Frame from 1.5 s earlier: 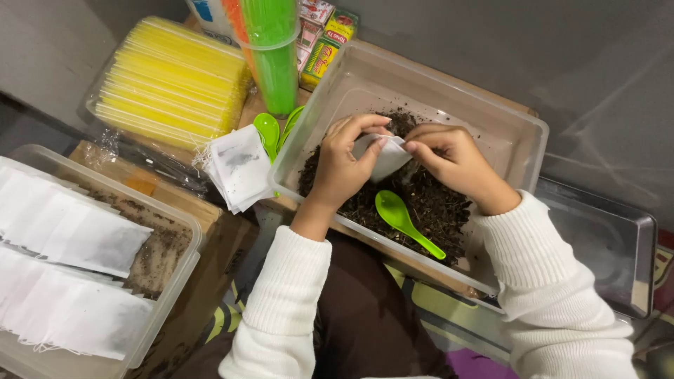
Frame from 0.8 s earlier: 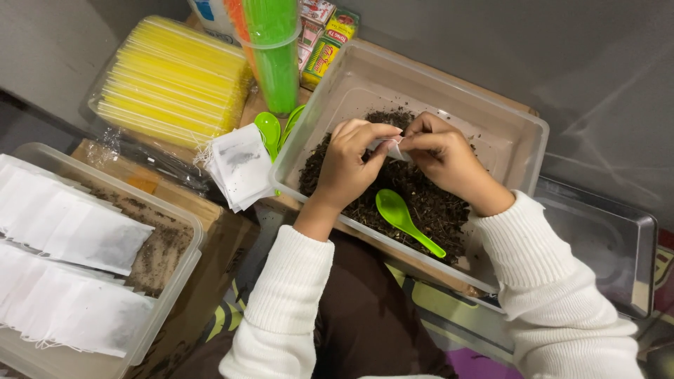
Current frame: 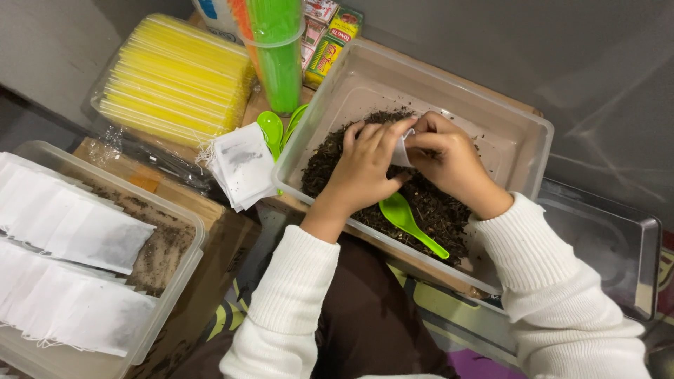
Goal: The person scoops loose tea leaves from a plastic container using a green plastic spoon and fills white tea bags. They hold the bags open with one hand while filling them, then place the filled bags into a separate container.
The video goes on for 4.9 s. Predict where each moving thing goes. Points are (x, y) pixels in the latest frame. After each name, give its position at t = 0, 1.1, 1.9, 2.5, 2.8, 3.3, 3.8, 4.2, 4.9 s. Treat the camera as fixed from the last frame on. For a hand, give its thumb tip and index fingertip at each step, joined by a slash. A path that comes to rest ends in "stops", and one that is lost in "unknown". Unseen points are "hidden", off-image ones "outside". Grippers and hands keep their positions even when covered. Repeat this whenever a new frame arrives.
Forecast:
green plastic spoon: (409, 223) (409, 223) (407, 221) (477, 181) (495, 195) (466, 201) (467, 205) (472, 203) (474, 200)
white drawstring tea bag: (401, 151) (392, 156) (377, 140) (375, 139) (380, 144) (380, 144) (379, 146) (380, 147) (393, 159)
left hand: (403, 177)/(412, 119) (377, 162)/(399, 123) (387, 140)/(371, 100) (390, 137)/(370, 101) (399, 143)/(380, 104) (397, 146)/(381, 105) (398, 146)/(381, 104) (400, 149)/(382, 106) (399, 175)/(403, 125)
right hand: (408, 153)/(399, 145) (397, 162)/(395, 158) (415, 250)/(414, 227) (493, 202)/(487, 196) (514, 204)/(509, 203) (484, 201)/(478, 198) (486, 199)/(477, 200) (513, 193)/(499, 195) (523, 185)/(505, 191)

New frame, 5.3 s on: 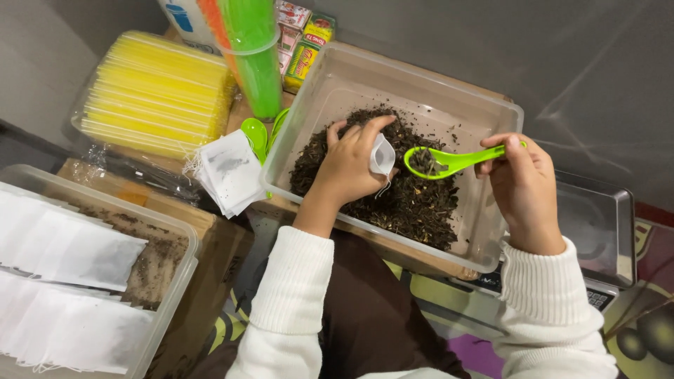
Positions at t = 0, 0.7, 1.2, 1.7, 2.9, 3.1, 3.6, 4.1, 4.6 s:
green plastic spoon: (458, 161) (425, 146) (421, 153) (418, 150) (425, 132) (432, 135) (442, 134) (422, 153) (420, 153)
white drawstring tea bag: (381, 156) (381, 155) (379, 153) (379, 153) (365, 139) (333, 128) (364, 143) (351, 157) (349, 159)
left hand: (393, 173)/(391, 122) (381, 174)/(390, 110) (384, 171)/(387, 109) (382, 174)/(388, 110) (381, 145)/(356, 95) (355, 122)/(314, 91) (382, 141)/(357, 105) (368, 157)/(340, 124) (367, 160)/(338, 126)
right hand: (506, 138)/(483, 145) (457, 131)/(440, 135) (442, 151)/(437, 148) (443, 152)/(440, 145) (450, 163)/(446, 155) (461, 128)/(454, 126) (449, 127)/(447, 126) (436, 138)/(430, 141) (439, 132)/(430, 137)

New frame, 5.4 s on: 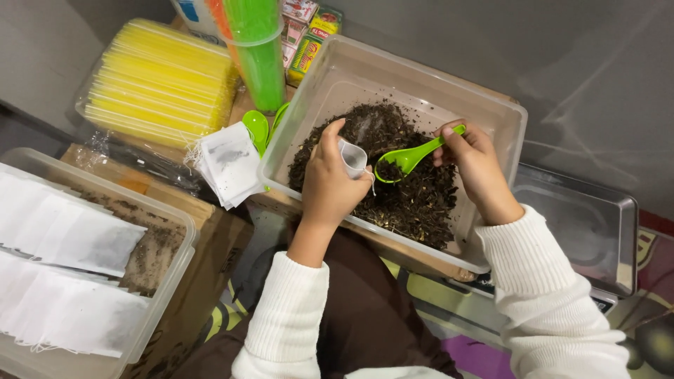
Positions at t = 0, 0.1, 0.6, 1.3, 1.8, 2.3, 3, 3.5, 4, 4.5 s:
green plastic spoon: (416, 154) (416, 154) (402, 136) (385, 137) (377, 145) (387, 128) (431, 126) (413, 147) (423, 138) (420, 129)
left hand: (365, 171)/(341, 122) (365, 175)/(344, 122) (371, 182)/(356, 119) (368, 171)/(345, 120) (360, 168)/(331, 124) (356, 167)/(329, 122) (359, 173)/(341, 128) (357, 174)/(341, 128) (359, 173)/(342, 128) (362, 178)/(347, 125)
right hand: (448, 130)/(436, 134) (448, 128)/(437, 133) (434, 104)/(424, 109) (408, 126)/(400, 122) (407, 166)/(397, 155) (424, 140)/(417, 136) (436, 102)/(435, 109) (421, 119)/(415, 130) (451, 97)/(436, 112) (452, 92)/(435, 104)

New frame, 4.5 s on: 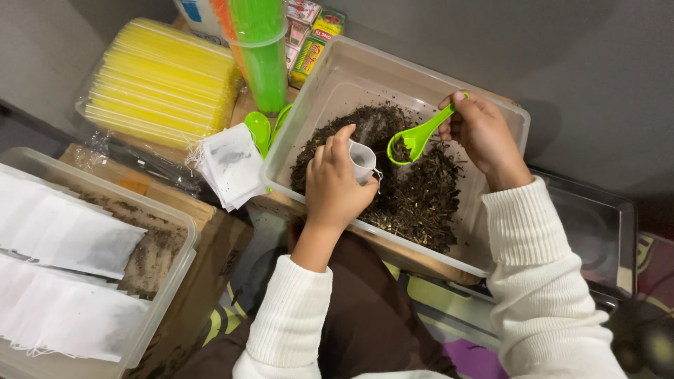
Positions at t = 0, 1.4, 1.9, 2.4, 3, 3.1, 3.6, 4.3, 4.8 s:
green plastic spoon: (423, 132) (386, 138) (410, 128) (457, 144) (450, 149) (452, 153) (440, 164) (442, 160) (439, 144)
white drawstring tea bag: (361, 162) (351, 163) (347, 160) (350, 160) (354, 170) (353, 171) (353, 170) (362, 165) (365, 161)
left hand: (365, 181)/(351, 128) (357, 171)/(330, 126) (357, 171)/(328, 128) (377, 164)/(342, 158) (330, 153)/(351, 144) (329, 154)/(350, 143) (334, 157)/(350, 159) (337, 161)/(350, 162) (346, 158)/(355, 159)
right hand: (456, 95)/(438, 107) (418, 165)/(410, 157) (450, 142)/(439, 139) (465, 123)/(466, 121) (464, 135)/(458, 131) (463, 138)/(459, 137) (456, 144)/(449, 150) (467, 132)/(460, 141) (474, 113)/(458, 124)

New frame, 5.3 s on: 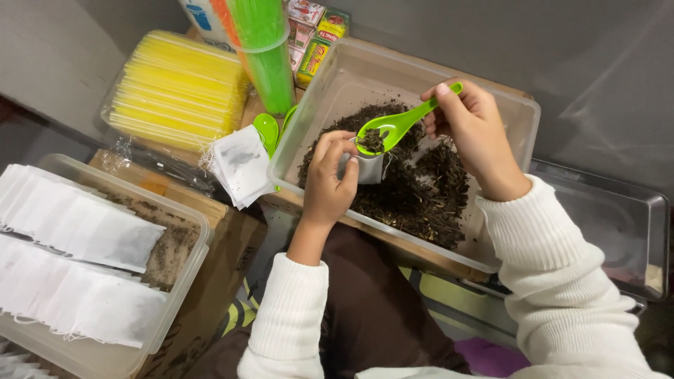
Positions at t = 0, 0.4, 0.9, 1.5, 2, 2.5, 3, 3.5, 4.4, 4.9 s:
green plastic spoon: (403, 122) (397, 121) (389, 123) (389, 169) (397, 187) (390, 215) stops
white drawstring tea bag: (366, 165) (359, 166) (356, 160) (343, 153) (342, 151) (347, 156) (359, 146) (360, 141) (371, 153) (367, 134)
left hand: (349, 155)/(355, 156) (349, 155)/(353, 152) (366, 171)/(335, 118) (345, 150)/(295, 118) (343, 147)/(290, 118) (352, 151)/(305, 117) (364, 167)/(317, 115) (352, 160)/(329, 119) (352, 160)/(336, 137) (352, 158)/(325, 128)
right hand: (441, 87)/(425, 97) (424, 97)/(411, 103) (418, 143)/(404, 136) (396, 144)/(392, 148) (398, 165)/(399, 170) (417, 228)/(414, 218) (365, 167)/(361, 123) (355, 167)/(353, 146) (363, 159)/(368, 161) (357, 168)/(356, 154)

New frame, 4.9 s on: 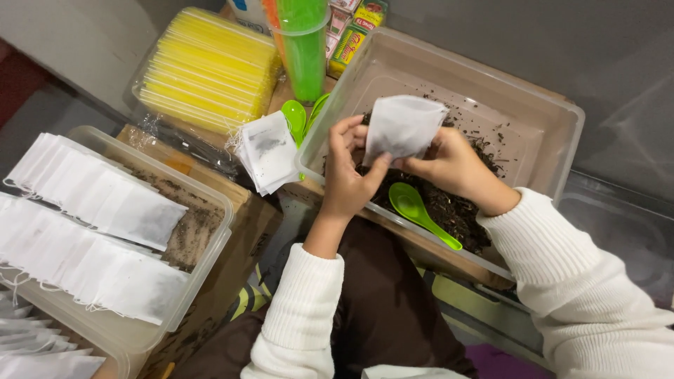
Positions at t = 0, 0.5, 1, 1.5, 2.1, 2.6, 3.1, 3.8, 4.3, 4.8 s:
white drawstring tea bag: (403, 128) (409, 134) (413, 131) (327, 149) (183, 263) (156, 213) (138, 231) (158, 223) stops
left hand: (387, 153)/(361, 119) (384, 159)/(370, 129) (386, 147)/(359, 121) (380, 198)/(331, 159) (108, 271)/(126, 251) (65, 352)/(55, 338) (126, 320)/(84, 319) (127, 315)/(91, 318) (128, 313)/(103, 313) (124, 316)/(105, 314)
right hand: (389, 163)/(389, 149) (387, 166)/(390, 137) (400, 146)/(404, 137) (360, 190)/(342, 161) (208, 282)/(194, 266) (171, 225)/(165, 199) (153, 237)/(130, 195) (157, 228)/(153, 226) (293, 176)/(286, 173) (300, 169)/(294, 179)

